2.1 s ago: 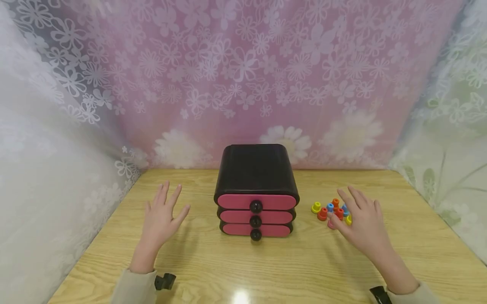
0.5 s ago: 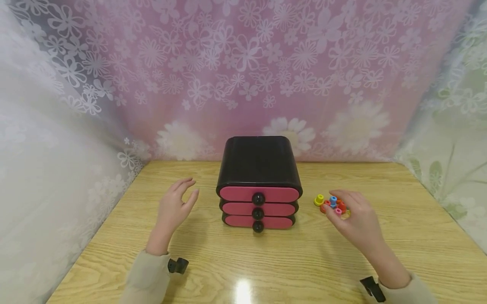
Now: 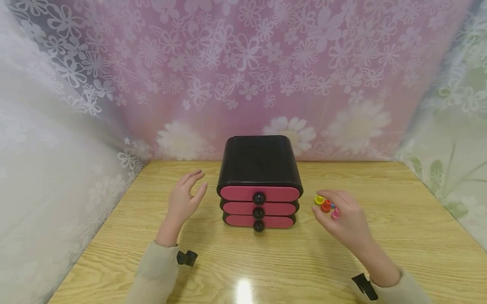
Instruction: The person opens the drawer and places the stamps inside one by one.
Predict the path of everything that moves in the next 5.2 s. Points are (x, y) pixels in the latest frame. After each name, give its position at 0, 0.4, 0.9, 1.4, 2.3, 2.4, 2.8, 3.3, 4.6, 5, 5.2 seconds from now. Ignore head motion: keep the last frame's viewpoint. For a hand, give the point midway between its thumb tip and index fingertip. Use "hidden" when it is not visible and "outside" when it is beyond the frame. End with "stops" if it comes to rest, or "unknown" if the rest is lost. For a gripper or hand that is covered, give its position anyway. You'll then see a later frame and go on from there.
pink drawer with black knob: (259, 193) (259, 193) (259, 193) (259, 193) (259, 193) (259, 193) (260, 193) (259, 193) (260, 202) (260, 205) (260, 207)
left hand: (211, 178) (217, 170) (229, 162) (236, 160) (242, 167) stops
right hand: (319, 202) (305, 205) (288, 209) (276, 211) (268, 204) (267, 204) (264, 200) (264, 198) (264, 215) (264, 220) (264, 223)

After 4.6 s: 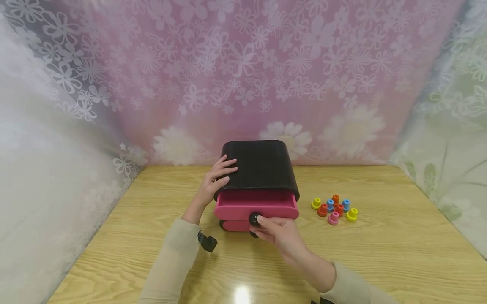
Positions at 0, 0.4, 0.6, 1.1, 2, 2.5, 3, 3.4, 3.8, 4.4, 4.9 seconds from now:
pink drawer with black knob: (256, 206) (256, 210) (256, 211) (257, 214) stops
right hand: (260, 220) (260, 225) (260, 228) (260, 236) (260, 239) (261, 241) (265, 244) (272, 249) (286, 245) (321, 215) (339, 203)

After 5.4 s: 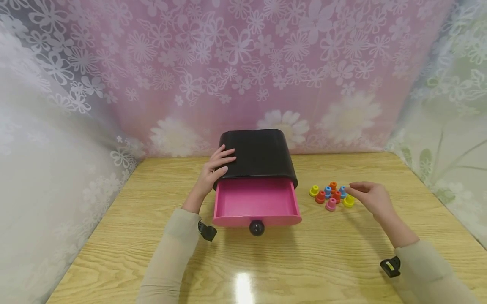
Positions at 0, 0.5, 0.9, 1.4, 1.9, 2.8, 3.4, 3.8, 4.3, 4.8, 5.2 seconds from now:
yellow stamp: (348, 201) (348, 201) (348, 202) (348, 201) (349, 201) (348, 190) (339, 183) (330, 182) (315, 181) (300, 182) (286, 183)
right hand: (352, 186) (352, 189) (353, 195) (354, 198) (355, 198) (354, 188) (347, 179) (336, 178) (322, 178) (307, 180) (292, 181)

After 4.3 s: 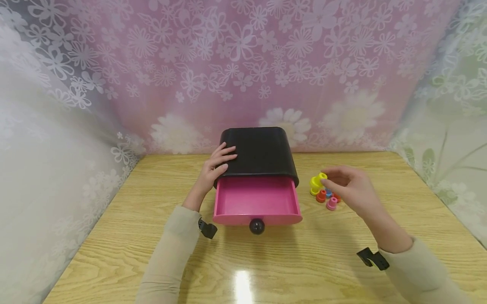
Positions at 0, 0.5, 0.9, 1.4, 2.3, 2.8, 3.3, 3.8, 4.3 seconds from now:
yellow stamp: (318, 181) (302, 182) (287, 183) (269, 187) (246, 195) (243, 200) (243, 202) stops
right hand: (324, 177) (309, 180) (294, 180) (276, 184) (250, 194) (248, 198) (248, 200) stops

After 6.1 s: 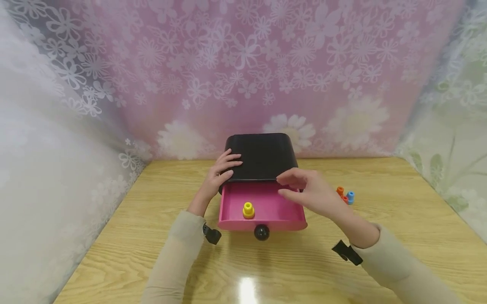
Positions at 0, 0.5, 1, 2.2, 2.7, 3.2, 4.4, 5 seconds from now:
right hand: (282, 187) (318, 173) (345, 174) (349, 186) (347, 185) (349, 190) (353, 195) (355, 196)

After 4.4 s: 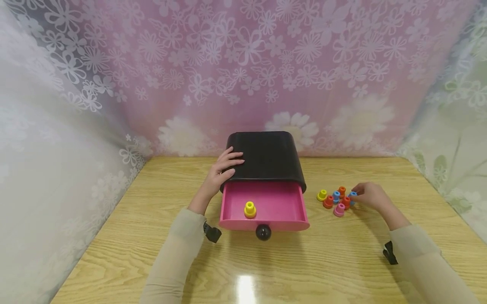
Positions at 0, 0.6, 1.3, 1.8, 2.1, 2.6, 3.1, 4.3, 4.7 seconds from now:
blue stamp: (352, 198) (353, 198) (367, 184) (361, 181) (357, 180) (351, 182) (339, 185) (312, 190) (298, 192)
right hand: (355, 195) (357, 196) (371, 182) (367, 179) (364, 177) (358, 178) (345, 181) (317, 188) (304, 190)

